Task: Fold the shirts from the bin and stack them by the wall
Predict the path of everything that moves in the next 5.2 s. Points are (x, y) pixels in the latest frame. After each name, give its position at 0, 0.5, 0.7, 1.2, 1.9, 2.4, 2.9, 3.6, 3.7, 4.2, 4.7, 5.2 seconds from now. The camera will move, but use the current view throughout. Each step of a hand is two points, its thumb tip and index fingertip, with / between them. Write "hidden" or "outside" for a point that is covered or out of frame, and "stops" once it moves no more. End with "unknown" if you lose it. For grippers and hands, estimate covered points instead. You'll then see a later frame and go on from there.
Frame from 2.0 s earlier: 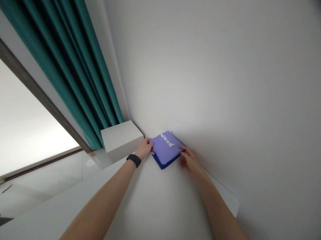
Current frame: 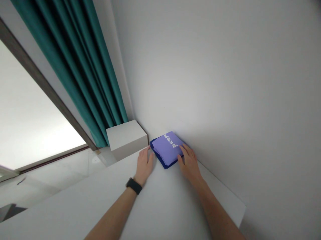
left hand: (152, 154)/(151, 147) (152, 156)/(154, 149) (153, 156)/(155, 149) (156, 158)/(157, 148) (154, 156)/(154, 147) (154, 144)/(154, 143) (156, 148)/(156, 144) (153, 145)/(155, 143) stops
right hand: (180, 156)/(179, 146) (164, 145)/(164, 136) (159, 146)/(161, 137) (162, 143)/(165, 135) (184, 153)/(182, 145) (190, 152)/(187, 146) (188, 152)/(185, 148) (184, 154)/(182, 149) (182, 155)/(179, 151) (166, 165)/(165, 161) (168, 163)/(164, 165) (171, 163)/(167, 163)

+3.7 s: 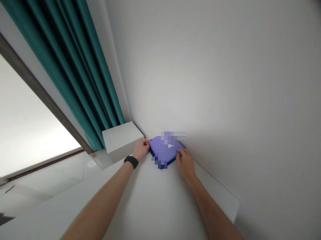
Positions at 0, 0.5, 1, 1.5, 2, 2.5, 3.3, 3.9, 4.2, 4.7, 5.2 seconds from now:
left hand: (149, 146)/(151, 144) (149, 146)/(152, 145) (149, 146)/(152, 145) (149, 146)/(151, 145) (147, 144)/(150, 144) (170, 149)/(169, 141) (168, 157)/(167, 145) (162, 172)/(166, 158) (154, 178)/(155, 162) (150, 182)/(153, 174) (148, 182)/(152, 175)
right hand: (177, 155)/(174, 151) (162, 165)/(161, 160) (164, 163)/(160, 165) (167, 163)/(163, 163) (168, 164)/(164, 164) (174, 154)/(173, 145) (182, 151)/(179, 143) (185, 152)/(180, 145) (181, 153)/(177, 146) (161, 175)/(154, 170) (163, 176)/(158, 174)

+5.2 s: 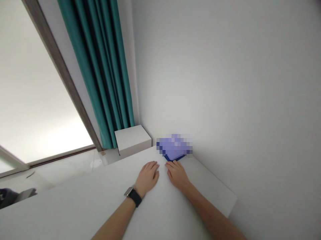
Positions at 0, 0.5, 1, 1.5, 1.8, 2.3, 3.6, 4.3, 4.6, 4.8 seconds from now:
left hand: (157, 172)/(160, 167) (155, 174)/(156, 175) (130, 189)/(131, 189) (68, 233)/(73, 231) outside outside outside unknown
right hand: (170, 169)/(165, 167) (167, 174)/(162, 172) (147, 182)/(141, 181) (104, 212)/(95, 216) (82, 229)/(73, 229) (84, 229)/(71, 230) (78, 236)/(64, 238) outside unknown

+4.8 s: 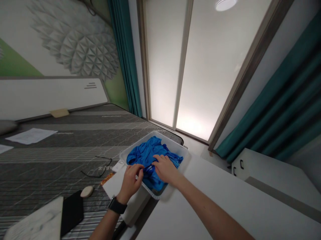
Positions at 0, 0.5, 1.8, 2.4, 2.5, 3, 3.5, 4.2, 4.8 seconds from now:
bright blue T-shirt with white print: (152, 156) (152, 159) (167, 175) (167, 181) (167, 181) (174, 185) (188, 198) outside outside
left hand: (142, 170)/(145, 170) (142, 170)/(145, 167) (143, 170)/(145, 167) (144, 170)/(145, 166) (144, 170)/(144, 162) (152, 168)/(151, 172) (183, 178)/(180, 183) (238, 203)/(232, 208) (237, 231)/(245, 216)
right hand: (156, 167)/(152, 166) (171, 157)/(164, 156) (187, 171)/(193, 183) (165, 171)/(163, 169) (172, 171)/(168, 171) (173, 186)/(173, 162) (190, 178)/(184, 176) (278, 230)/(263, 214) outside/(290, 238)

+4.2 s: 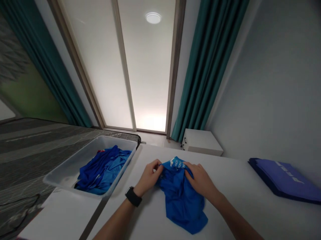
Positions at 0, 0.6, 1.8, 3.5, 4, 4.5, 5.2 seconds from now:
bright blue T-shirt with white print: (180, 192) (185, 192) (192, 189) (186, 141) (182, 144) (180, 150) (182, 176)
left hand: (164, 165)/(163, 171) (167, 184)/(171, 171) (152, 165)/(155, 159) unknown
right hand: (185, 169)/(181, 165) (202, 176)/(197, 171) (216, 176)/(211, 168) (207, 132)/(201, 130) unknown

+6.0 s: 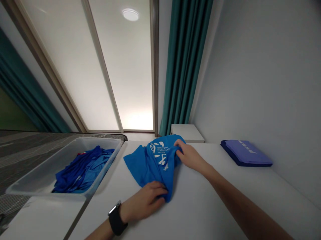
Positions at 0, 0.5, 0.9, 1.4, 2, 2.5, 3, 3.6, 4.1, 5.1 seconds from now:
bright blue T-shirt with white print: (158, 163) (155, 165) (159, 161) (169, 149) (165, 127) (165, 142) (167, 158) (170, 174) (171, 175) (169, 173)
left hand: (163, 198)/(168, 198) (137, 173)/(143, 172) (146, 166)/(146, 165) (155, 127)/(153, 131) (151, 116)/(149, 115) (149, 144)/(149, 143) (141, 176)/(144, 176) (139, 207)/(143, 204) (142, 211)/(149, 197) (142, 157)/(144, 154)
right hand: (177, 150)/(173, 148) (166, 184)/(170, 182) (184, 175)/(182, 173) (185, 127)/(183, 129) (187, 114)/(184, 115) (183, 143)/(182, 145) (190, 177)/(188, 178) (206, 207)/(195, 202) (204, 205)/(194, 189) (180, 168)/(178, 158)

